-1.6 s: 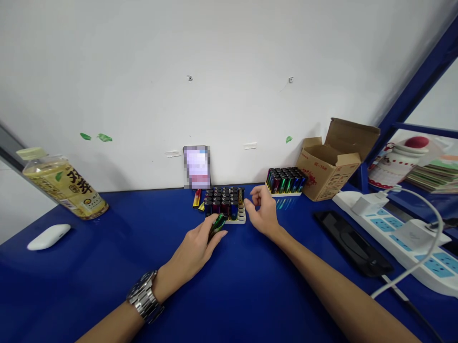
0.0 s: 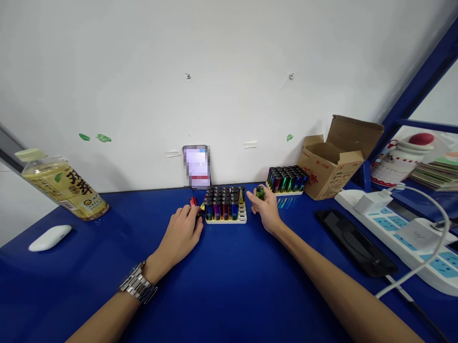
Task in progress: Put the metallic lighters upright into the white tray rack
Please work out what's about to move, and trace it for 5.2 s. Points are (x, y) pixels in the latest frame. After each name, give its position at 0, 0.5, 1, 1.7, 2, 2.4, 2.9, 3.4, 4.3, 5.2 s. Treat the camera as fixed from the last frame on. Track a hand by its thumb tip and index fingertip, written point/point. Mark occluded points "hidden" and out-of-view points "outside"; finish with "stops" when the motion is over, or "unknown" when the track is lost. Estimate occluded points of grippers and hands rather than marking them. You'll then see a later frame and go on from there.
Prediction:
green metallic lighter: (259, 194) (261, 198) (261, 198) (260, 199) (259, 199) (260, 199) (260, 199) (256, 200) hidden (242, 202)
red and gold metallic lighter: (193, 202) (193, 202) (193, 202) (193, 202) (193, 202) (193, 201) (193, 202) (193, 205) (190, 200) (258, 194)
left hand: (200, 217)/(202, 212) (201, 217)/(203, 212) (201, 217)/(203, 212) (201, 218)/(202, 212) (201, 217)/(202, 212) (200, 218)/(202, 212) (201, 218)/(202, 212) (197, 217)/(198, 218) (191, 208)/(193, 204) (200, 219)/(206, 206)
right hand: (247, 191)/(257, 199) (247, 194)/(264, 209) (247, 195)/(263, 209) (245, 200)/(262, 211) (245, 199)/(262, 212) (248, 200)/(262, 209) (246, 198)/(262, 210) (245, 193)/(252, 200) (243, 200)/(241, 202) (250, 195)/(253, 195)

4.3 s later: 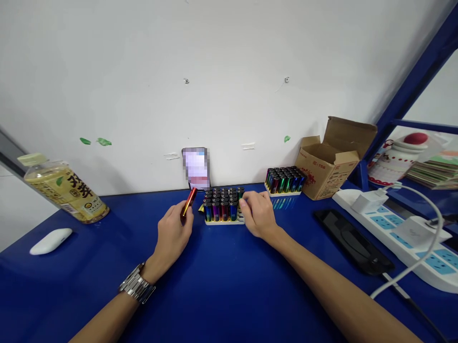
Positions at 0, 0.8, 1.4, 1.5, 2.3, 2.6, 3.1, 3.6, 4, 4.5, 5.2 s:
red and gold metallic lighter: (189, 202) (256, 195) (255, 195) (256, 196) (259, 198) (259, 199) (258, 199) (258, 198) (259, 198) (253, 195) (242, 203)
left hand: (190, 210)/(192, 205) (199, 220)/(205, 207) (201, 220)/(204, 213) (201, 220)/(204, 213) (203, 220)/(205, 213) (203, 221)/(205, 213) (203, 220)/(205, 213) (203, 220)/(205, 214) (203, 220)/(205, 213) (203, 220)/(205, 215) (202, 219)/(199, 221)
right hand: (241, 201)/(240, 203) (248, 196)/(251, 196) (250, 188)/(250, 192) (249, 188)/(253, 196) (244, 193)/(261, 209) (245, 199)/(262, 211) (245, 202)/(261, 211) (246, 200)/(260, 210) (245, 200)/(260, 210) (253, 189)/(248, 197) (246, 194)/(243, 199)

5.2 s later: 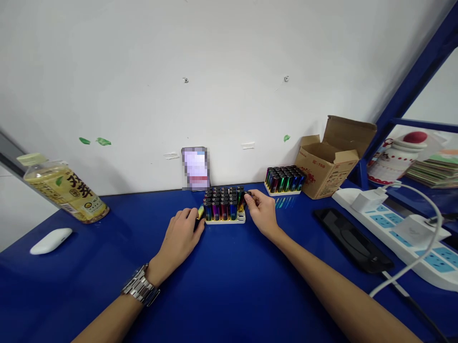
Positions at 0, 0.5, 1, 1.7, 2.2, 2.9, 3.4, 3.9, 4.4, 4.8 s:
teal and gold metallic lighter: (200, 212) (192, 197) (254, 201) (255, 196) (258, 198) (258, 198) (259, 198) (256, 196) (245, 206) (241, 207)
left hand: (202, 219)/(199, 220) (191, 209)/(193, 205) (210, 225)/(215, 217) (204, 214)/(205, 219) (204, 214)/(205, 220) (204, 214)/(206, 220) (203, 214)/(205, 220) (203, 214)/(205, 220) (204, 215)/(205, 220) (203, 219)/(207, 220)
right hand: (246, 194)/(244, 198) (241, 205)/(242, 210) (246, 200)/(241, 198) (251, 187)/(255, 197) (244, 193)/(259, 210) (244, 194)/(258, 211) (244, 196)/(258, 211) (260, 184)/(248, 193) (245, 193)/(247, 199) (248, 193)/(246, 204)

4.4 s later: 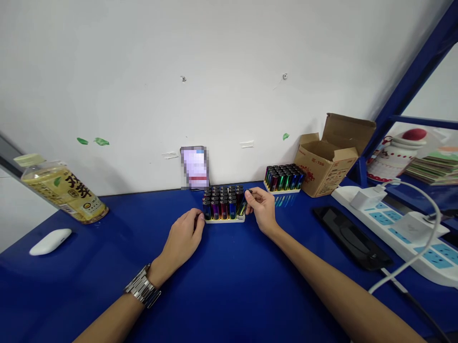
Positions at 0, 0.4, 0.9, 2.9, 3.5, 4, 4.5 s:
silver and gold metallic lighter: hidden hidden (227, 190) hidden (261, 189) (262, 193) (263, 194)
left hand: (203, 214)/(204, 220) (202, 219)/(206, 219) (195, 223)/(202, 229) (212, 230)/(211, 202) (223, 217)/(212, 197) (221, 216)/(210, 203) (221, 216)/(211, 203)
right hand: (244, 192)/(246, 198) (247, 192)/(245, 203) (251, 184)/(241, 196) unknown

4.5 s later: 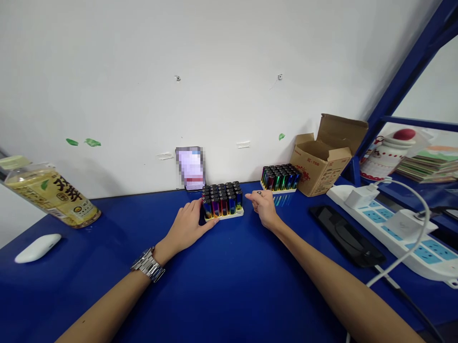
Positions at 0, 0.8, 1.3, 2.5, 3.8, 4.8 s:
silver and gold metallic lighter: (259, 194) (249, 209) (243, 205) (247, 202) (246, 198) (240, 203)
right hand: (247, 194)/(261, 206) (244, 190)/(247, 203) (244, 193)/(239, 192) (236, 202)/(244, 173) (245, 198)/(254, 186) (242, 195)/(240, 184)

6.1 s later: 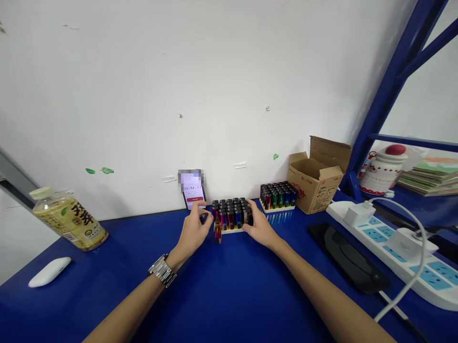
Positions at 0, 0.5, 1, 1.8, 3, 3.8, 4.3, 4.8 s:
magenta and gold metallic lighter: (218, 231) (222, 272) (218, 262) (195, 217) (208, 211) (207, 211) (204, 202) (188, 231)
blue metallic lighter: (204, 218) (206, 247) (200, 236) (192, 220) (204, 213) (204, 210) (200, 203) (182, 233)
bunch of metallic lighters: hidden (217, 208) (217, 208) (217, 208) (217, 208) (216, 207) (211, 207) (195, 231)
left hand: (211, 216)/(212, 211) (207, 247)/(226, 247) (209, 261)/(210, 262) (207, 215)/(203, 222) (219, 211)/(214, 207) (217, 211)/(215, 206) (221, 202)/(218, 201) (207, 222)/(197, 220)

